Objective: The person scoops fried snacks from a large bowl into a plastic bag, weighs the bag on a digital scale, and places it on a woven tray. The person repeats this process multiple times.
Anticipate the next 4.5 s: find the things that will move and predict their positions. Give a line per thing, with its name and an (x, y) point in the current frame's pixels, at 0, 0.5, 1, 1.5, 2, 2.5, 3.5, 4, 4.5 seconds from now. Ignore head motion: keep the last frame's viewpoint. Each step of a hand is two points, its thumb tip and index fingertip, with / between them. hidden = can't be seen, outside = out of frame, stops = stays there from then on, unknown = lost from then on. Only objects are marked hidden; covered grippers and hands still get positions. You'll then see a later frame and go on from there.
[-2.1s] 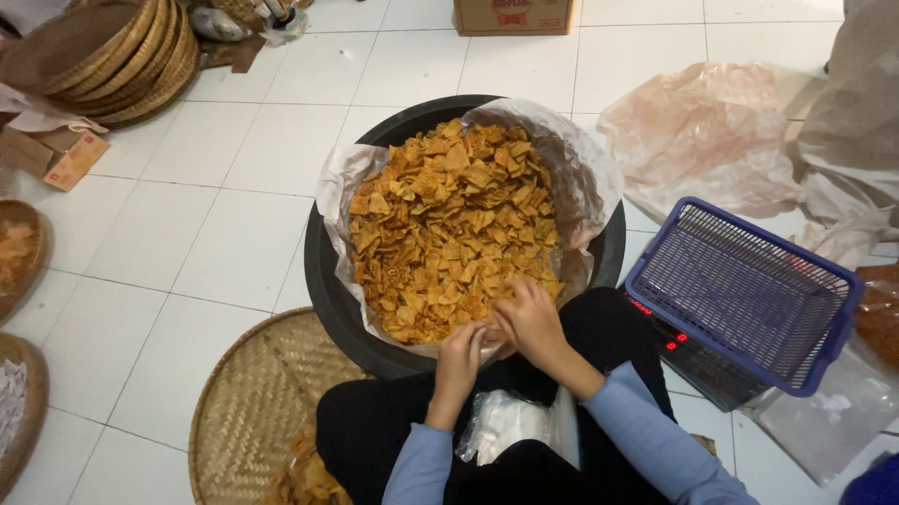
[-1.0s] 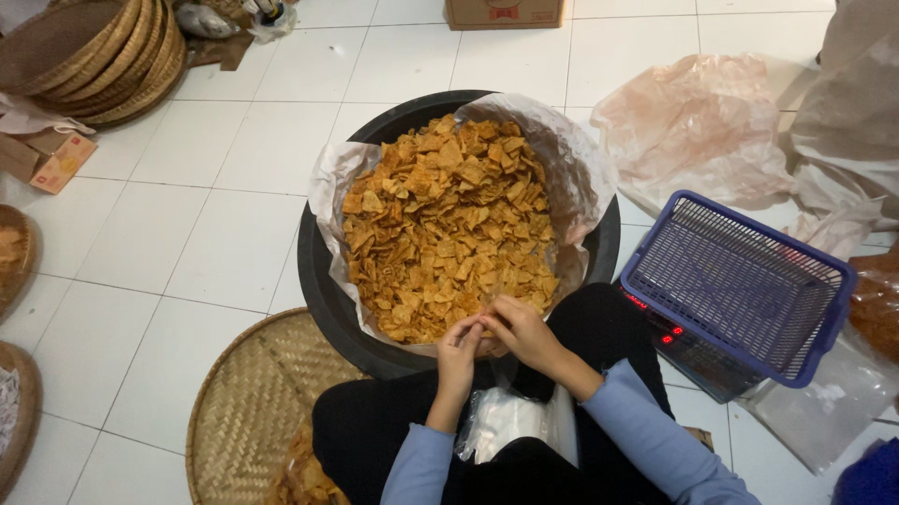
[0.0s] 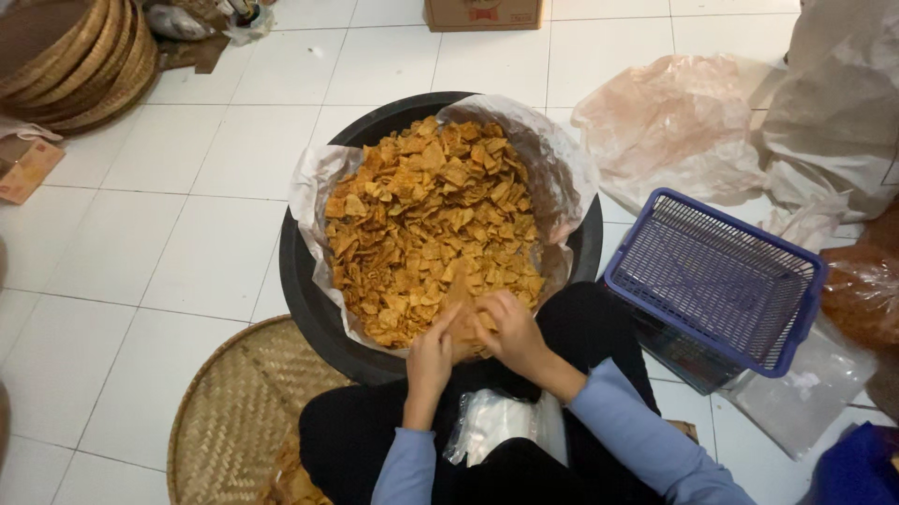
clear plastic snack bag: (464, 323) (446, 305) (375, 271) (392, 264) (405, 281) (420, 296) (423, 288) (417, 290) (419, 283)
left hand: (447, 333)/(455, 306) (485, 343)/(493, 331) (361, 269)/(368, 257) (378, 253)/(382, 249) (389, 268)/(392, 260) (406, 278)/(407, 281) (403, 259)/(411, 256) (398, 259)/(406, 250) (386, 267)/(393, 262)
right hand: (477, 323)/(482, 308) (447, 344)/(428, 315) (445, 259)/(438, 242) (449, 273)/(462, 255) (431, 288)/(446, 262) (460, 330)/(453, 314) (422, 274)/(410, 260) (415, 262)/(418, 251) (440, 235)/(438, 225)

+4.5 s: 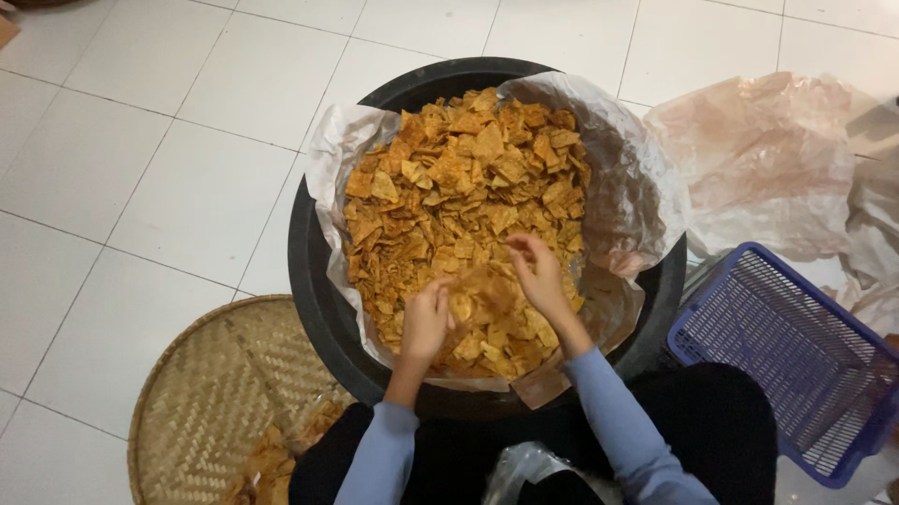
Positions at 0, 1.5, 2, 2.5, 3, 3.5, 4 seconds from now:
clear plastic snack bag: (480, 311) (464, 325) (465, 324) (462, 317) (458, 315) (458, 318) (467, 318)
left hand: (445, 287)/(450, 278) (470, 320)/(439, 296) (462, 318)/(435, 300) (447, 314)/(431, 283) (448, 309)/(447, 296) (441, 308)/(435, 301) (467, 319)/(431, 296)
right hand: (510, 254)/(508, 239) (453, 305)/(451, 280) (482, 310)/(451, 302) (479, 292)/(496, 264) (490, 376)/(480, 316) (503, 359)/(491, 324) (515, 328)/(503, 299)

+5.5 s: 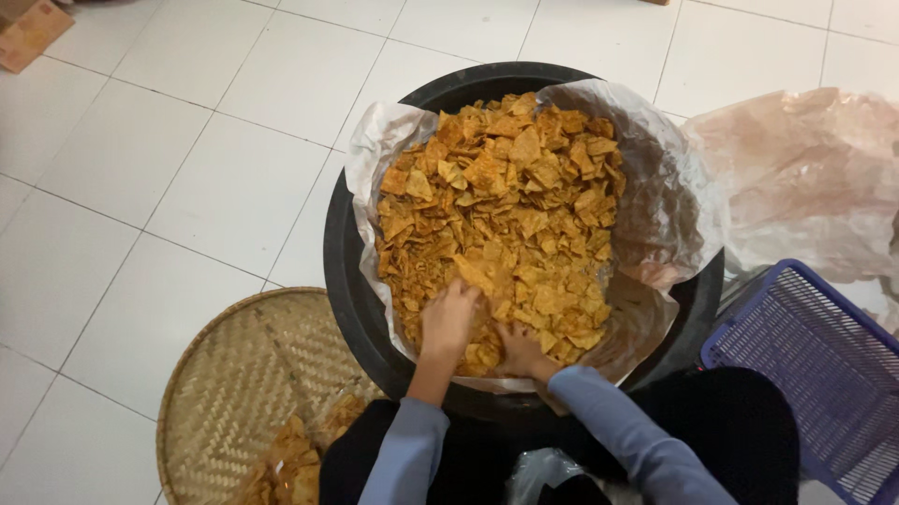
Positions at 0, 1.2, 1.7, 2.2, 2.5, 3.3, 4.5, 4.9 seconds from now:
clear plastic snack bag: (480, 309) (490, 314) (490, 314) (488, 319) (490, 310) (484, 314) (525, 314) (527, 320)
left hand: (468, 306)/(476, 294) (465, 303)/(464, 298) (465, 310)/(461, 302) (464, 305)/(467, 298) (473, 300)/(470, 296) (459, 311)/(462, 306) (498, 329)/(497, 324) (502, 328)/(486, 298)
right hand: (489, 377)/(492, 320) (522, 328)/(514, 296) (512, 292)/(516, 248) (500, 303)/(492, 275) (519, 279)/(512, 279) (507, 357)/(510, 333) (554, 296)/(561, 288) (558, 313)/(561, 304)

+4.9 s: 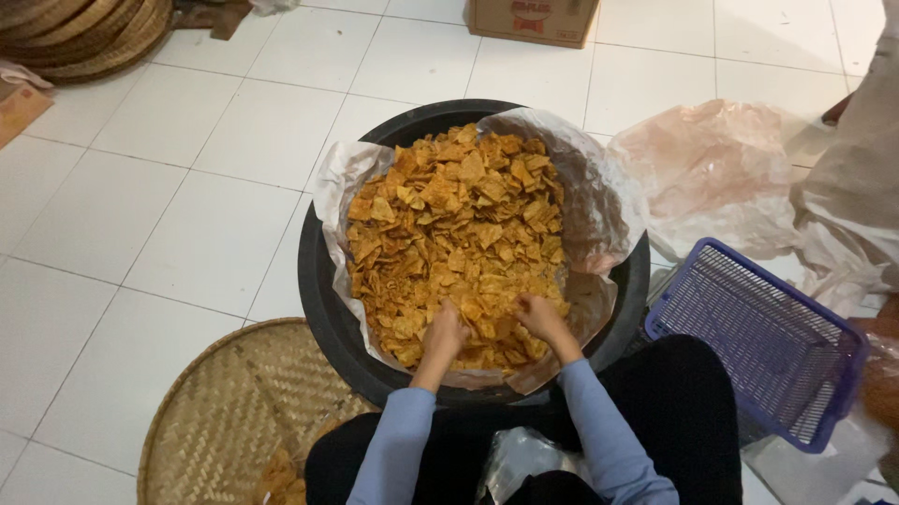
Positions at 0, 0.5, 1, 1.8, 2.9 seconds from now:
left hand: (465, 329)/(448, 304) (466, 316)/(462, 300) (472, 317)/(465, 297) (476, 319)/(471, 297) (479, 322)/(462, 296)
right hand: (514, 310)/(517, 303) (485, 311)/(488, 303) (485, 320)/(489, 302) (499, 314)/(495, 291) (491, 316)/(509, 297)

